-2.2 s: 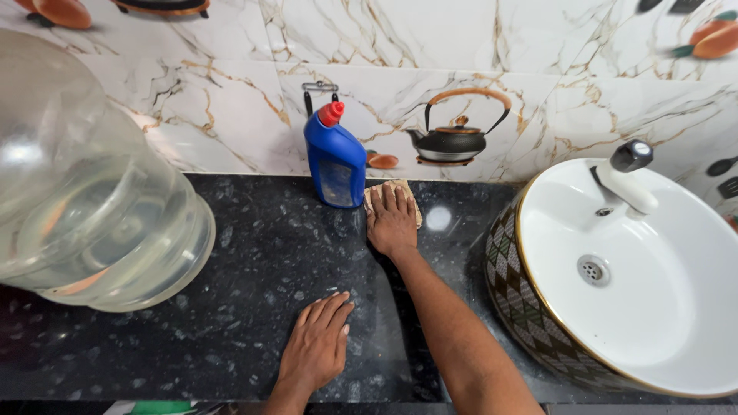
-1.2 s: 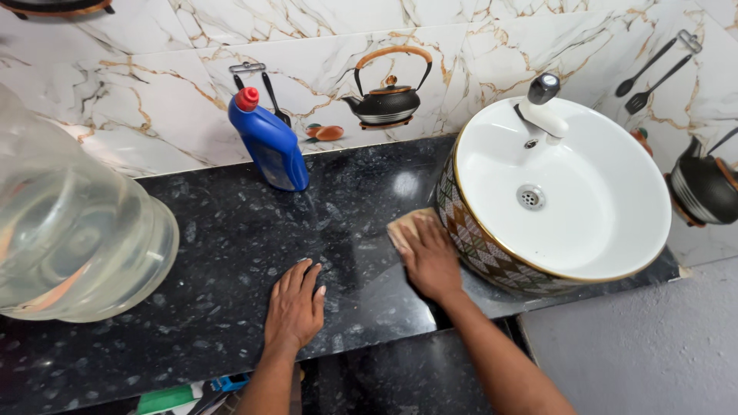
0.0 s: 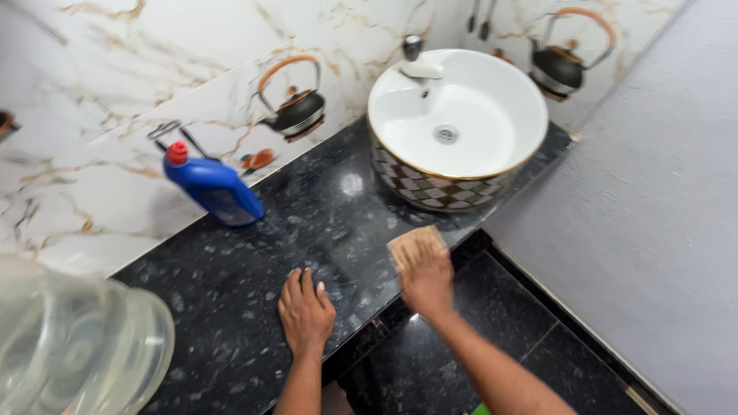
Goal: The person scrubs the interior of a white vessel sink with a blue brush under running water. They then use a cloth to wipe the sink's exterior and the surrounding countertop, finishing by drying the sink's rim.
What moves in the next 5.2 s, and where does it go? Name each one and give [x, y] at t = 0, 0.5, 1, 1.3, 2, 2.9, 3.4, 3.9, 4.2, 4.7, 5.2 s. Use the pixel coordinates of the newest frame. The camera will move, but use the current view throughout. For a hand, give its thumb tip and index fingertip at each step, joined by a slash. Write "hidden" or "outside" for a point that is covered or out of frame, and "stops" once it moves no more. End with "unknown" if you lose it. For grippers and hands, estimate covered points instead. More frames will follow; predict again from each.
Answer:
beige cloth: [416, 247] [444, 242] [446, 236] [439, 229] [367, 195] [450, 225] [405, 217] [376, 202] [422, 226] [465, 223] [435, 220]
left hand: [319, 286]/[305, 271] [316, 282]/[307, 270] [388, 249]/[380, 239] [395, 239]/[383, 228] [380, 245]/[368, 224] [385, 241]/[377, 224] stops
right hand: [399, 269]/[407, 245] [433, 261]/[440, 237] [427, 251]/[425, 231] [425, 246]/[417, 223] [364, 211]/[358, 193] [475, 238]/[470, 223] [420, 235]/[415, 220] [399, 219]/[391, 208] [457, 240]/[445, 233] [475, 232]/[471, 219] [409, 238]/[407, 215]

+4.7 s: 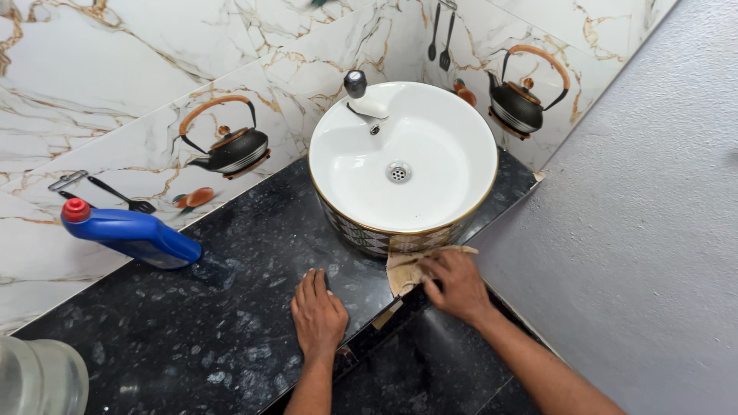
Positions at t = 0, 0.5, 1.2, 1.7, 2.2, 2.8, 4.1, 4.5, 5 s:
beige cloth: [415, 266] [384, 262] [424, 270] [465, 249] [419, 284] [432, 273] [484, 386] [562, 355] [679, 391]
left hand: [327, 292]/[318, 270] [330, 291]/[319, 267] [325, 291]/[312, 263] [328, 290]/[318, 264] [330, 291]/[320, 265] [332, 292]/[323, 266] [457, 353]/[456, 341] [587, 367]/[572, 349] [666, 358]/[662, 342]
right hand: [424, 276]/[422, 261] [354, 285]/[355, 256] [420, 283]/[409, 271] [453, 251]/[455, 251] [392, 289]/[426, 279] [412, 279]/[433, 267] [527, 338]/[509, 343] [560, 369]/[551, 338] [687, 384]/[705, 309]

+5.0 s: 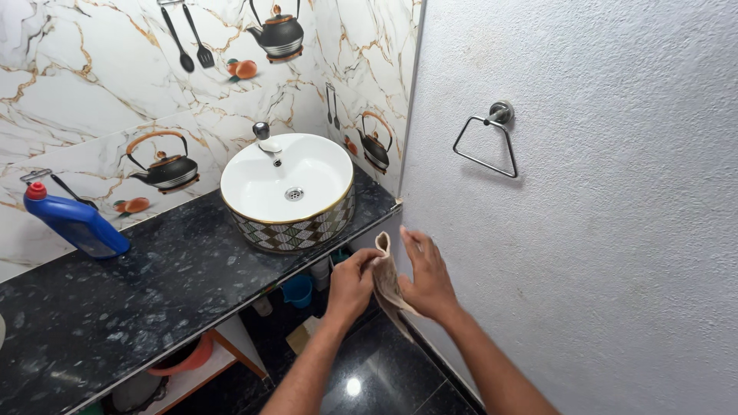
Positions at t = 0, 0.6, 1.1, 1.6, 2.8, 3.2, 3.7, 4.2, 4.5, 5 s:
beige cloth: [390, 282] [338, 252] [302, 250] [281, 254] [316, 221] [342, 205] [357, 190] [354, 182] [365, 169] [367, 179]
left hand: [376, 259]/[381, 254] [371, 284]/[373, 276] [315, 270]/[324, 267] [306, 266]/[318, 273] [288, 252]/[293, 244] [305, 257]/[315, 242] [315, 260]/[330, 242] [317, 264]/[329, 245] [320, 264]/[332, 247] [325, 264]/[334, 248]
right hand: [400, 281]/[399, 232] [359, 219]/[370, 219] [370, 217]/[382, 221] [307, 284]/[315, 257] [325, 253]/[326, 244] [343, 235]/[358, 220] [355, 227]/[359, 211] [351, 219]/[353, 204] [359, 202]/[357, 188] [359, 215]/[360, 198]

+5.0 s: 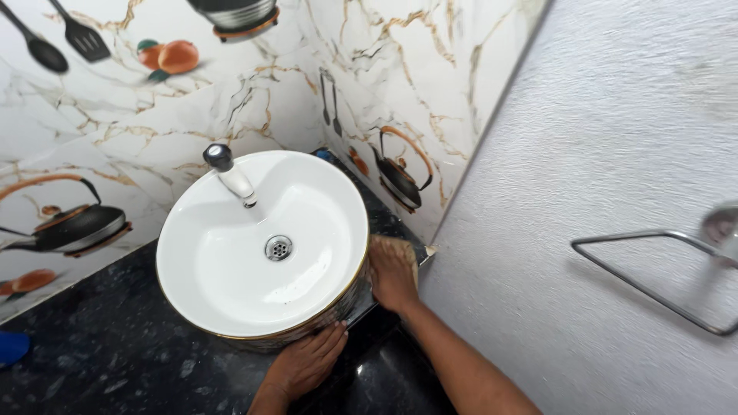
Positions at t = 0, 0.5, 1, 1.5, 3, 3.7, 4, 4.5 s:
beige cloth: [394, 256] [395, 254] [377, 231] [368, 198] [391, 259] [394, 250] stops
blue scrub brush: [324, 154] [324, 154] [324, 154] [324, 154] [324, 154] [317, 153] [323, 145] [253, 155]
left hand: [333, 358]/[344, 333] [344, 350]/[352, 328] [352, 274]/[337, 245] [362, 270]/[341, 246] [357, 269]/[342, 240] [350, 214]/[340, 193] [342, 211]/[332, 188] [273, 191]/[282, 194]
right hand: [374, 270]/[373, 244] [386, 261]/[386, 235] [365, 235]/[360, 211] [354, 218]/[345, 196] [382, 222]/[377, 218] [326, 183]/[324, 174] [331, 166]/[323, 157] [280, 205]/[276, 194]

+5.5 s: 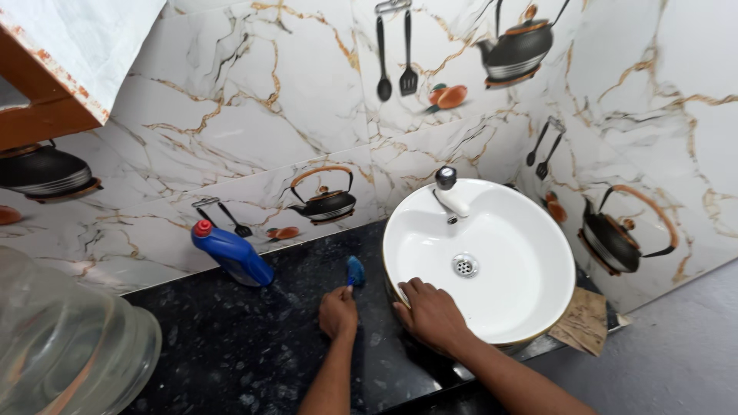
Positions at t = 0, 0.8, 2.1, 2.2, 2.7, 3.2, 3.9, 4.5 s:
beige cloth: [581, 320] [581, 320] [537, 241] [533, 235] [553, 278] [578, 318] [558, 289] [563, 310]
blue scrub brush: [353, 279] [290, 274] [296, 287] stops
left hand: [349, 288]/[346, 290] [306, 285]/[295, 277] [576, 321]/[564, 290] [574, 321]/[561, 292] [569, 320]/[554, 289] [562, 322]/[548, 293] [571, 316]/[555, 287] [569, 318]/[550, 290]
right hand: [397, 306]/[402, 287] [388, 303]/[399, 290] [523, 258]/[522, 232] [516, 249]/[514, 226] [544, 295]/[543, 272] [573, 330]/[580, 309] [561, 299]/[563, 277] [569, 322]/[559, 300]

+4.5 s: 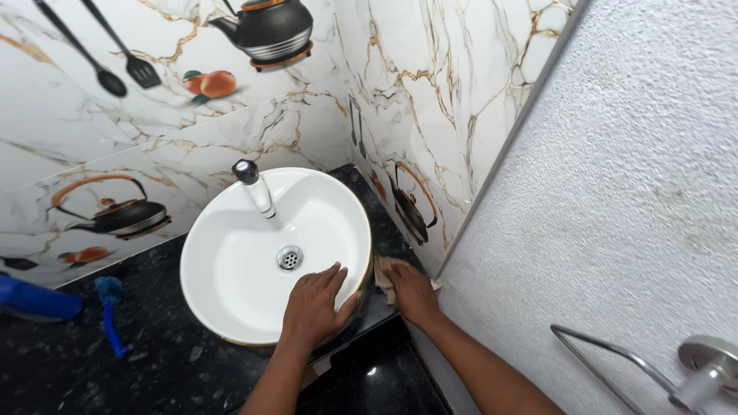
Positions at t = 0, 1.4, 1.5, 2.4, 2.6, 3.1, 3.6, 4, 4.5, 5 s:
beige cloth: [392, 277] [364, 294] [369, 277] [391, 316] [376, 340] [368, 344] [340, 349] [358, 365] [403, 355] [406, 348]
left hand: [356, 294]/[344, 269] [343, 288]/[342, 274] [343, 289]/[342, 275] [394, 357]/[367, 316] [396, 376]/[361, 323] [342, 359]/[349, 329] [313, 336]/[326, 338] [306, 350]/[349, 334] [366, 358]/[376, 325] [372, 345]/[353, 312]
right hand: [396, 287]/[387, 269] [360, 303]/[372, 279] [366, 285]/[375, 265] [416, 292]/[391, 283] [398, 305]/[370, 305] [394, 314]/[375, 308] [375, 325]/[365, 320] [369, 314]/[376, 295] [400, 313]/[416, 295] [424, 307]/[438, 296]

